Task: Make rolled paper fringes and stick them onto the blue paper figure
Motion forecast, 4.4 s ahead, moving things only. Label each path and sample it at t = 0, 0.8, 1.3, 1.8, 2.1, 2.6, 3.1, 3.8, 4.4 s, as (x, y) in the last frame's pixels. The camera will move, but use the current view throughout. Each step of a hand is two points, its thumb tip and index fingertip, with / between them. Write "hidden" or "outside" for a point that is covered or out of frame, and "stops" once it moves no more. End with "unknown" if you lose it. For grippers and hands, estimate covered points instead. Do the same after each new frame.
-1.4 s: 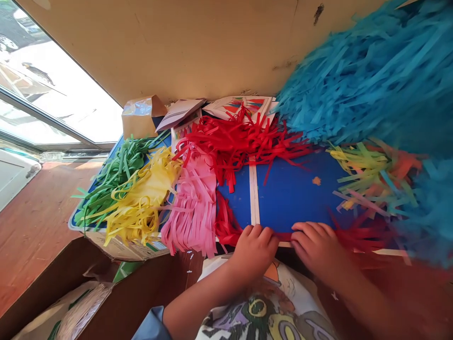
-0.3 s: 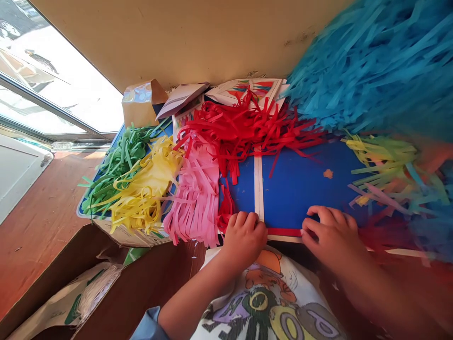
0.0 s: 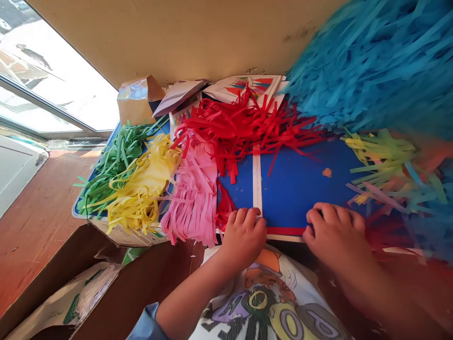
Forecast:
red paper fringe tassel: (285, 230) (289, 233) (292, 232) (284, 227) (286, 230) (274, 228) (282, 237) (279, 236) (292, 240)
left hand: (263, 226)/(261, 226) (262, 247)/(272, 233) (274, 258)/(282, 234) (269, 253)/(277, 233) (263, 247)/(271, 231) (262, 238)/(258, 229) (270, 248)/(276, 240) (265, 239)/(264, 238) (260, 241)/(265, 237)
right hand: (314, 224)/(311, 223) (325, 224)/(320, 224) (324, 224)/(324, 228) (263, 257)/(274, 223) (289, 251)/(298, 221) (287, 239)/(286, 223) (294, 248)/(287, 240) (297, 240)/(292, 239) (298, 261)/(306, 263)

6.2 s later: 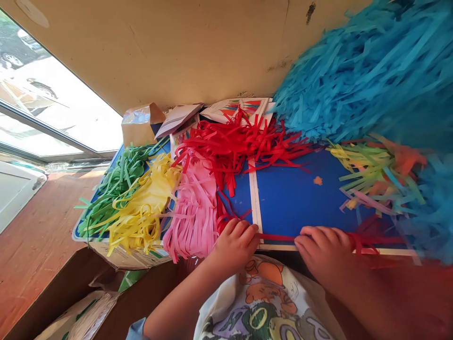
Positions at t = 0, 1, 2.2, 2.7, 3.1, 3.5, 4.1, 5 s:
left hand: (254, 235)/(256, 235) (270, 237)/(269, 236) (254, 232)/(251, 234) (253, 228)/(251, 229) (252, 223)/(250, 226) (252, 223)/(250, 225) (273, 236)/(270, 231) (265, 232)/(263, 233)
right hand: (301, 239)/(299, 244) (293, 232)/(292, 238) (311, 233)/(313, 240) (311, 234)/(313, 241) (295, 239)/(287, 225) (267, 251)/(259, 237) (283, 231)/(281, 237) (295, 232)/(297, 239)

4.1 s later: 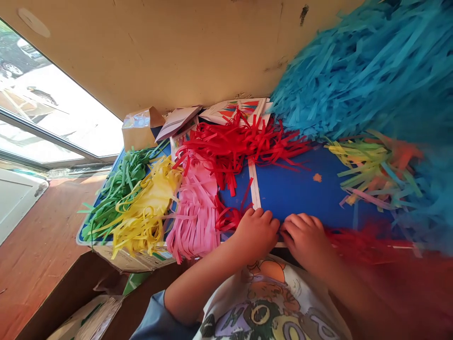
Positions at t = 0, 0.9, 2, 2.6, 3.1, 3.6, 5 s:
red paper fringe tassel: (281, 230) (281, 231) (294, 231) (305, 233) (290, 231) (296, 232) (308, 293)
left hand: (275, 233)/(271, 229) (267, 229)/(265, 231) (267, 226)/(264, 225) (303, 268)/(296, 229) (281, 258)/(276, 223) (287, 233)/(286, 230) (304, 268)/(319, 269)
right hand: (284, 228)/(283, 234) (296, 229)/(299, 236) (315, 227)/(327, 233) (315, 226)/(326, 232) (310, 230)/(305, 228) (305, 233)/(297, 233) (320, 283)/(310, 274)

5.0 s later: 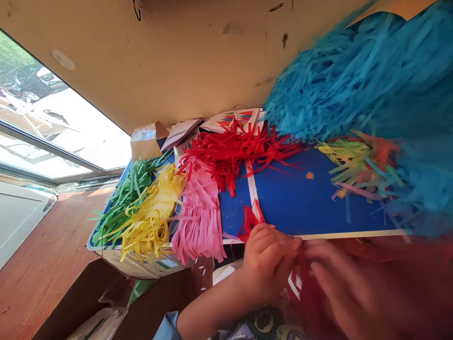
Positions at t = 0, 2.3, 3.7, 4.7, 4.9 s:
red paper fringe tassel: (297, 269) (299, 320) (279, 246) (280, 224) (280, 225)
left hand: (293, 248)/(305, 247) (317, 301)/(322, 309) (299, 203)/(301, 212) (276, 176)/(278, 181) (275, 178)/(281, 181)

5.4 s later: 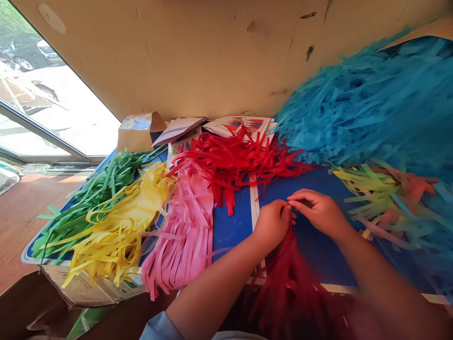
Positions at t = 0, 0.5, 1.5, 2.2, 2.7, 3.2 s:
red paper fringe tassel: (288, 274) (285, 267) (276, 271) (277, 270) (275, 271) (272, 266)
right hand: (291, 201)/(287, 201) (296, 197)/(295, 196) (294, 202)/(293, 200) (294, 205)/(292, 203) (293, 202)/(293, 205) (296, 197)/(296, 201)

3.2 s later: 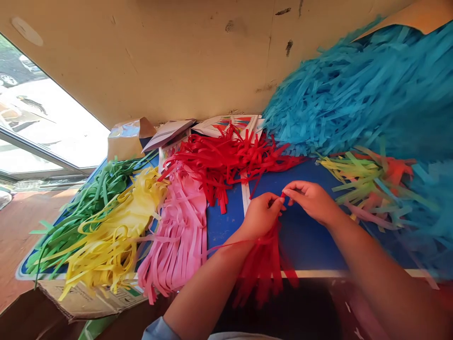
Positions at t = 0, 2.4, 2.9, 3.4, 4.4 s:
red paper fringe tassel: (265, 259) outside outside outside hidden
left hand: (283, 198)/(284, 207) (280, 204)/(282, 208) (281, 204)/(283, 209) (281, 204)/(283, 208) (261, 231)/(255, 231)
right hand: (283, 190)/(284, 194) outside unknown

